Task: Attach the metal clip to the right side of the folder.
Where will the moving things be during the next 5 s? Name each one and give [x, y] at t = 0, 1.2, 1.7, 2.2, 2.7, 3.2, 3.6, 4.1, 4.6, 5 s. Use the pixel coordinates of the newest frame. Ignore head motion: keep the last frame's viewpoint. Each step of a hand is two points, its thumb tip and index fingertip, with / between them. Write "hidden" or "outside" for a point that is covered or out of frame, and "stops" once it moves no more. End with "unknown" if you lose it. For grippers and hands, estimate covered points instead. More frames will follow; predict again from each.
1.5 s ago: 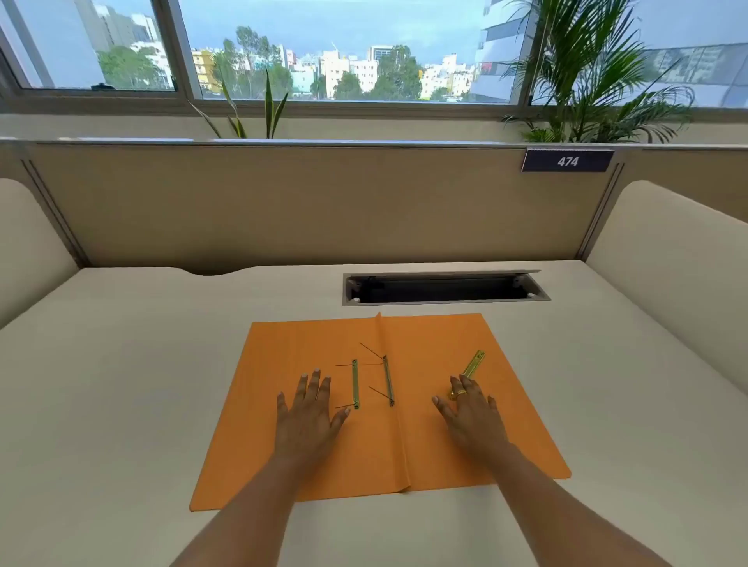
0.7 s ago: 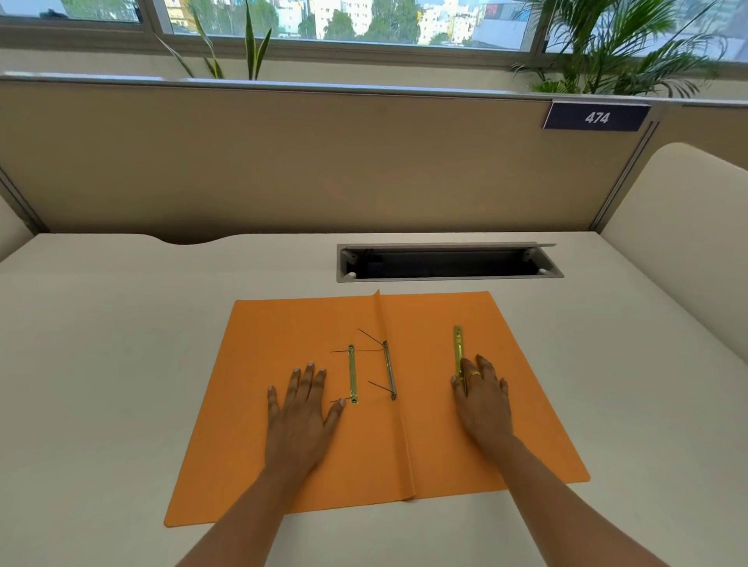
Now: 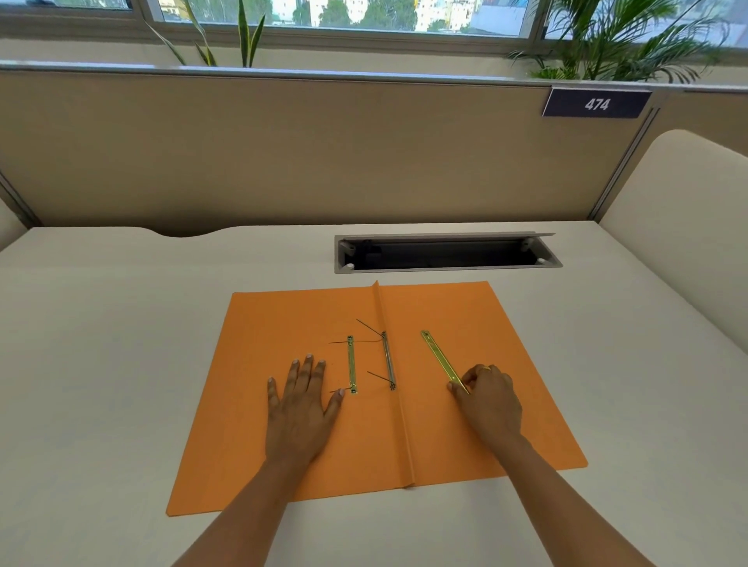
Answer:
yellow metal clip strip: [444, 360] [430, 362] [384, 340] [350, 344] [348, 349] [352, 350] stops
left hand: [341, 392]/[319, 354] [347, 388]/[322, 357] [351, 356]/[358, 361] [359, 355]/[358, 350] [347, 346]/[354, 346] [353, 350]/[359, 349] stops
right hand: [452, 378]/[463, 378] [448, 387]/[452, 384] [396, 359]/[396, 359] [356, 369]/[355, 372] [370, 339]/[362, 322] [380, 346]/[363, 321] [377, 343]/[364, 321] [370, 374]/[367, 368] [373, 375]/[369, 368] [370, 373]/[359, 368]

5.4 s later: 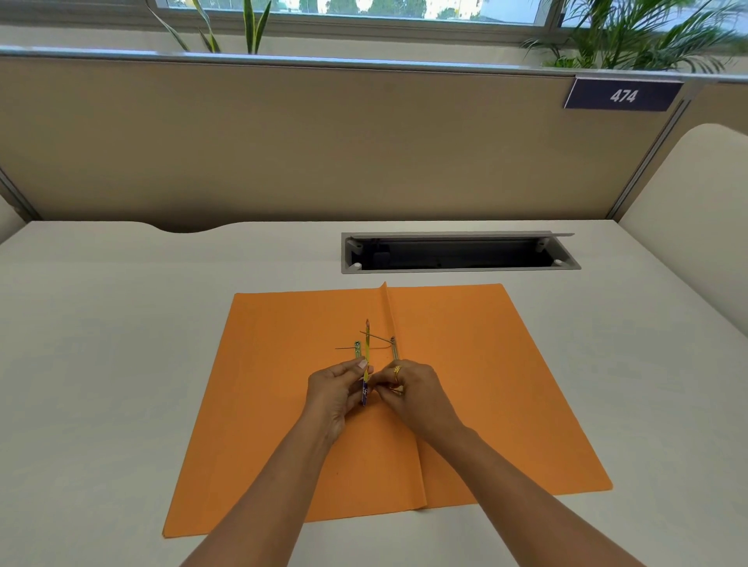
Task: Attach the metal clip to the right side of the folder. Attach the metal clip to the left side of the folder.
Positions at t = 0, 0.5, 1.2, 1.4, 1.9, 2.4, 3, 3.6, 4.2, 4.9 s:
yellow metal clip strip: [367, 361] [371, 359] [394, 367] [398, 369] [398, 371] [399, 372] [399, 371] [399, 359] [402, 370] [402, 372]
left hand: [368, 365]/[370, 363] [374, 369]/[370, 364] [351, 382]/[355, 361] [350, 382]/[355, 359] [349, 382]/[355, 359] [350, 382]/[355, 360] [362, 383]/[359, 359] [414, 398]/[411, 357] [432, 430]/[409, 356] [433, 437]/[409, 356]
right hand: [376, 384]/[366, 378] [369, 382]/[372, 380] [397, 391]/[400, 390] [404, 392]/[403, 391] [411, 391]/[406, 389] [411, 392]/[403, 375] [402, 411]/[405, 382] [409, 404]/[405, 391] [418, 353]/[410, 356] [399, 340]/[398, 339]

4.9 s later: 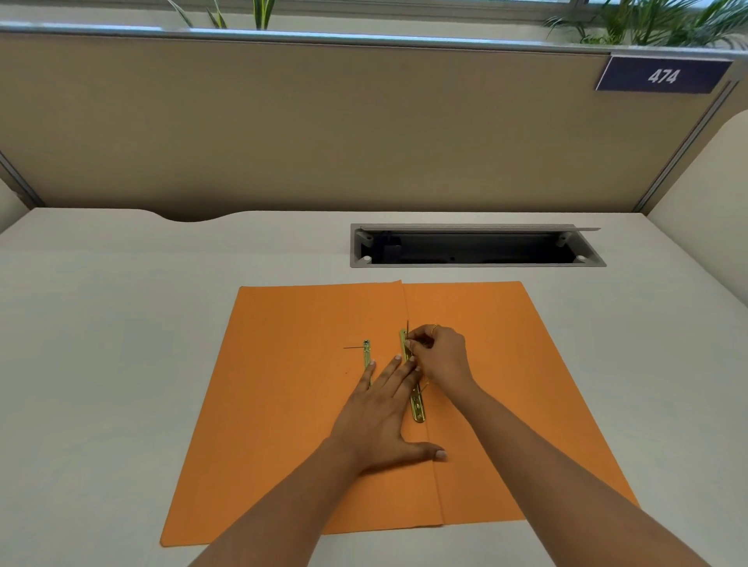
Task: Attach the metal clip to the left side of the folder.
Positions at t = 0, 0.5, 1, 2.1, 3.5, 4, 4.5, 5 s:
left hand: [446, 450]/[421, 358] [447, 451]/[420, 358] [447, 449]/[421, 359] [447, 449]/[420, 358] [445, 464]/[420, 360] [445, 465]/[420, 359] [444, 464]/[420, 361] [432, 446]/[420, 361]
right hand: [410, 341]/[409, 339] [411, 339]/[416, 340] [407, 334]/[410, 337] [402, 329]/[398, 324] [413, 407]/[415, 394] [429, 409]/[421, 402] [424, 413]/[417, 410] [412, 421]/[409, 416]

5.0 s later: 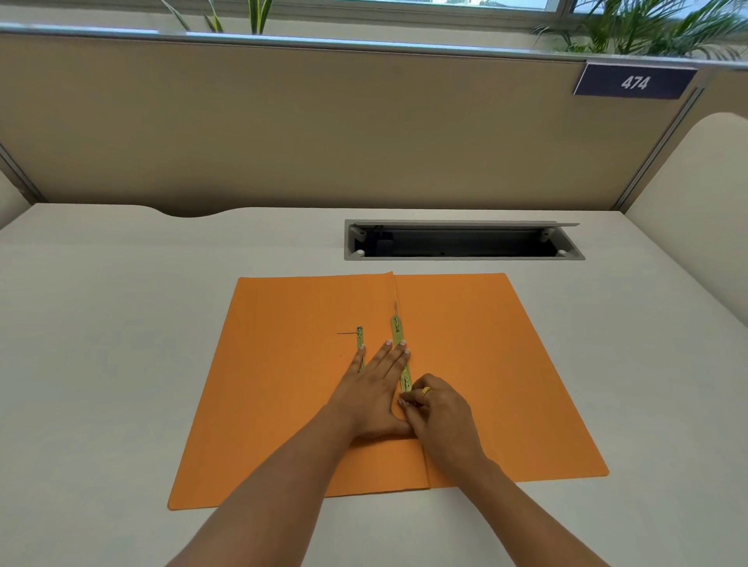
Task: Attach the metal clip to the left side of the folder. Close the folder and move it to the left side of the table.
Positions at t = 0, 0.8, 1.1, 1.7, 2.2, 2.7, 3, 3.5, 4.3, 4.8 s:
orange paper folder: [392, 381] [392, 381] [392, 381] [392, 381] [393, 389] [394, 391] [396, 394] [398, 397] [397, 408] [419, 426]
left hand: [419, 418]/[409, 345] [429, 431]/[409, 345] [430, 432]/[408, 344] [402, 434]/[382, 362] [349, 486]/[320, 397] [270, 477]/[219, 437] [250, 487]/[192, 454] [231, 462]/[186, 457] [170, 425]/[180, 452] [186, 300]/[252, 303]
right hand: [402, 397]/[399, 393] [415, 406]/[407, 402] [417, 397]/[412, 404] [440, 404]/[432, 405] [475, 452]/[489, 423] [516, 479]/[543, 442] [540, 487]/[569, 451] [547, 499]/[569, 454] [548, 501]/[570, 454] [449, 465]/[469, 397]

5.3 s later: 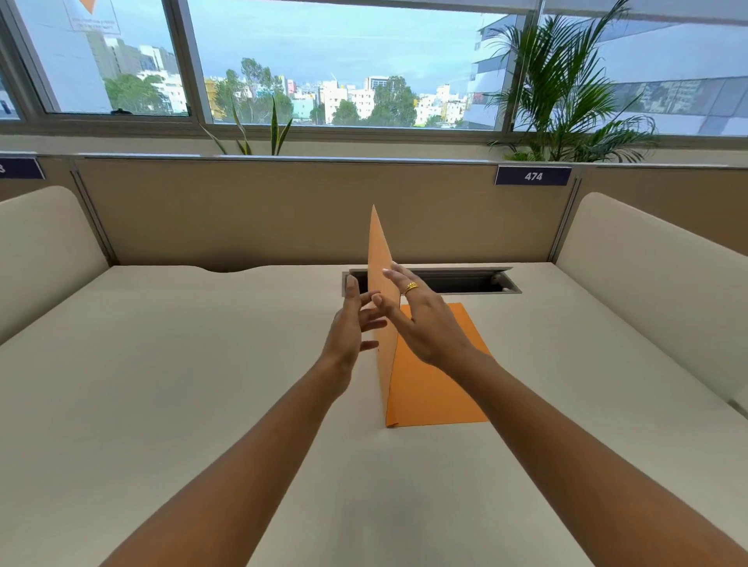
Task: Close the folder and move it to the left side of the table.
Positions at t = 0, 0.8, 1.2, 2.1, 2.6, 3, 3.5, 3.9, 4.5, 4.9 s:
orange paper folder: [409, 351] [441, 348] [437, 361] [432, 358] [433, 363] [435, 361] [435, 357] [431, 345] [377, 332] [285, 325]
left hand: [352, 281]/[382, 289] [401, 431]/[397, 401] [404, 436]/[399, 410] [391, 383]/[383, 364] [392, 357]/[376, 350] [390, 338]/[371, 339] [383, 353]/[375, 341] [377, 342]/[368, 330] [319, 331]/[304, 328] [222, 331]/[205, 328]
right hand: [376, 292]/[384, 263] [510, 360]/[518, 340] [516, 400]/[519, 380] [486, 375]/[493, 381] [470, 353]/[483, 354] [463, 355]/[490, 347] [462, 352]/[489, 347] [482, 350]/[481, 351] [431, 335]/[430, 332] [334, 329]/[336, 324]

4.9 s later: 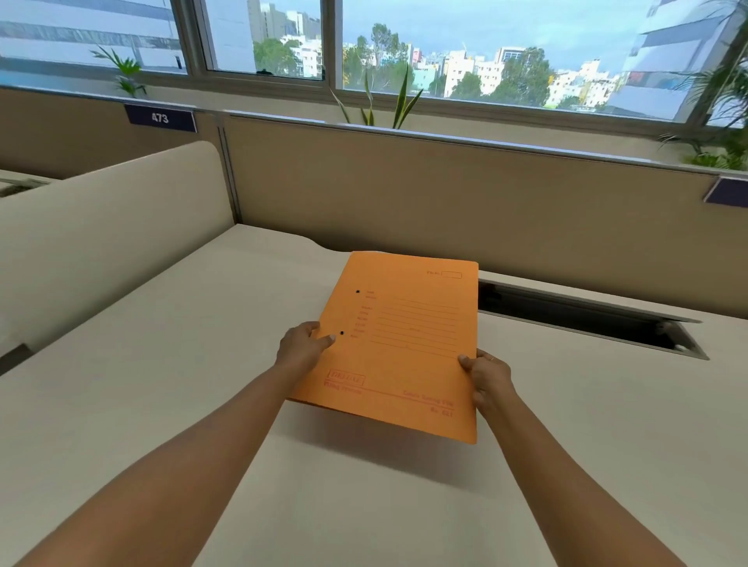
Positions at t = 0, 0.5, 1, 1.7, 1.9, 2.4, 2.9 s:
orange paper folder: [401, 339] [268, 292] [213, 298] [185, 289] [181, 288] [196, 275] [223, 256]
left hand: [334, 332]/[316, 320] [227, 301]/[219, 290] [196, 312]/[187, 298] [181, 309]/[167, 293] [177, 309]/[164, 291] [183, 302]/[171, 285] [201, 292]/[190, 275]
right hand: [457, 359]/[458, 351] [313, 312]/[319, 305] [253, 314]/[255, 305] [144, 348]/[198, 329] [159, 339]/[197, 325] [182, 318]/[210, 311] [227, 302]/[239, 288]

